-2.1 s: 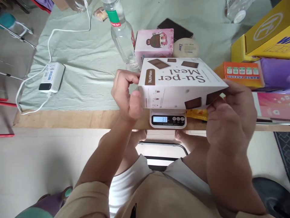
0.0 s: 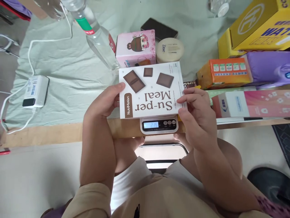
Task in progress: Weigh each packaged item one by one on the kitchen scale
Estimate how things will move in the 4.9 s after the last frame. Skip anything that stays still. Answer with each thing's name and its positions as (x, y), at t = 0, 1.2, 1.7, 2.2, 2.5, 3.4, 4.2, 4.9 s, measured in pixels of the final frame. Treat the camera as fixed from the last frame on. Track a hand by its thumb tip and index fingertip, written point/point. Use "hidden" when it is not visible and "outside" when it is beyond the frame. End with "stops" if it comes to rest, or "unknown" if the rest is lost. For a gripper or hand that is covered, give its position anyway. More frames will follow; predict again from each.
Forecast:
white Super Meal box: (152, 90) (213, 13) (209, 31) (209, 36) stops
pink cartoon girl box: (136, 48) (136, 48) (136, 48) (136, 48) (136, 48) (132, 55) (148, 64) (161, 78)

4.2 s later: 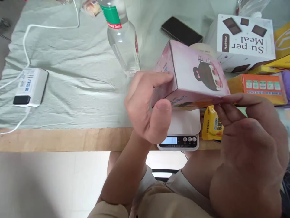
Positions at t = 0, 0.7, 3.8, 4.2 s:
pink cartoon girl box: (190, 76) (192, 89) (280, 74) (280, 74)
left hand: (166, 95)/(185, 84) (162, 79)/(156, 94) (145, 70)/(141, 78) (138, 69)/(113, 50)
right hand: (234, 114)/(229, 99) (225, 123)/(228, 106) unknown

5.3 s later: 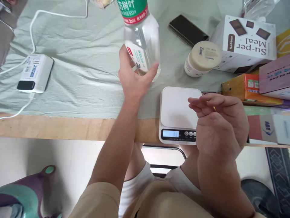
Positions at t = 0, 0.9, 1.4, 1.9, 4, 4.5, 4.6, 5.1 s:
clear bottle with green label: (140, 39) (233, 82) (227, 91) (225, 89) outside outside outside outside
left hand: (156, 65)/(134, 47) (205, 122)/(216, 89) (177, 116)/(190, 75) (197, 126)/(203, 86) unknown
right hand: (205, 113)/(209, 106) (218, 115)/(224, 116) (235, 117)/(253, 106) (227, 119)/(243, 106) unknown

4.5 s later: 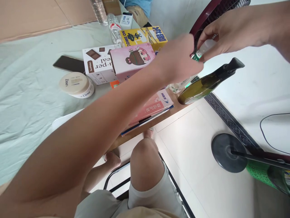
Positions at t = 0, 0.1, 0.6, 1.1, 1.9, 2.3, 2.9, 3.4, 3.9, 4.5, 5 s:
yellow soap packet: (81, 146) (81, 146) (81, 146) (81, 146) (81, 146) (108, 129) (94, 141) (73, 145) stops
left hand: (191, 70)/(190, 59) (185, 64)/(185, 61) (76, 203)/(82, 196) outside outside (97, 123)/(96, 124) (79, 132)/(72, 138) (41, 165)/(45, 163) (14, 197)/(51, 182) (29, 192)/(59, 181) (79, 158)/(61, 141)
right hand: (228, 2)/(202, 44) outside/(202, 41) (183, 179)/(173, 165) outside (132, 199)/(132, 193) (111, 162)/(115, 147) (89, 171)/(93, 156) (88, 154)/(87, 144) (93, 155)/(100, 155) (99, 155)/(105, 154) (96, 158)/(104, 158)

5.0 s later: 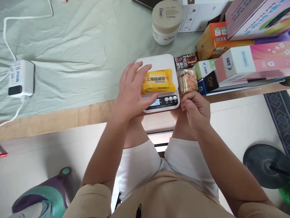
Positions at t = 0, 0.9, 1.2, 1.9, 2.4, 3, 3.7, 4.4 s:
yellow soap packet: (158, 81) (129, 93) (124, 96) stops
clear-wrapped pastry snack: (188, 81) (188, 81) (188, 81) (193, 99) (200, 112) (160, 80) (160, 78) (163, 79)
left hand: (159, 96)/(151, 70) (136, 98)/(124, 91) (136, 108)/(136, 107) (180, 130)/(183, 129) (183, 139)/(185, 129) (166, 135)/(164, 139) (170, 132)/(169, 137) (163, 129)/(163, 135)
right hand: (184, 99)/(181, 104) (182, 100)/(179, 104) (185, 101)/(184, 93) (181, 116)/(191, 101) (193, 121)/(207, 111) (155, 100)/(170, 85) (194, 102)/(187, 97) (156, 91)/(155, 74)

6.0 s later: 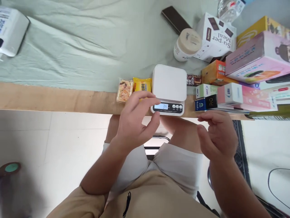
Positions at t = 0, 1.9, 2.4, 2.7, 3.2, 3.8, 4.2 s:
brown cocoa bar packet: (193, 80) (191, 57) (168, 80) (168, 80) (169, 85) (130, 91) (130, 91)
left hand: (153, 113)/(159, 106) (150, 65)/(152, 61) (159, 63)/(159, 60) (160, 64)/(161, 61) (144, 54)/(144, 54) (122, 78)/(117, 74) (126, 90)/(128, 78)
right hand: (194, 126)/(198, 118) (177, 69)/(183, 55) (178, 91)/(178, 76) (177, 100)/(181, 85) (175, 94)/(172, 83) (138, 105)/(132, 85) (144, 99)/(135, 89)

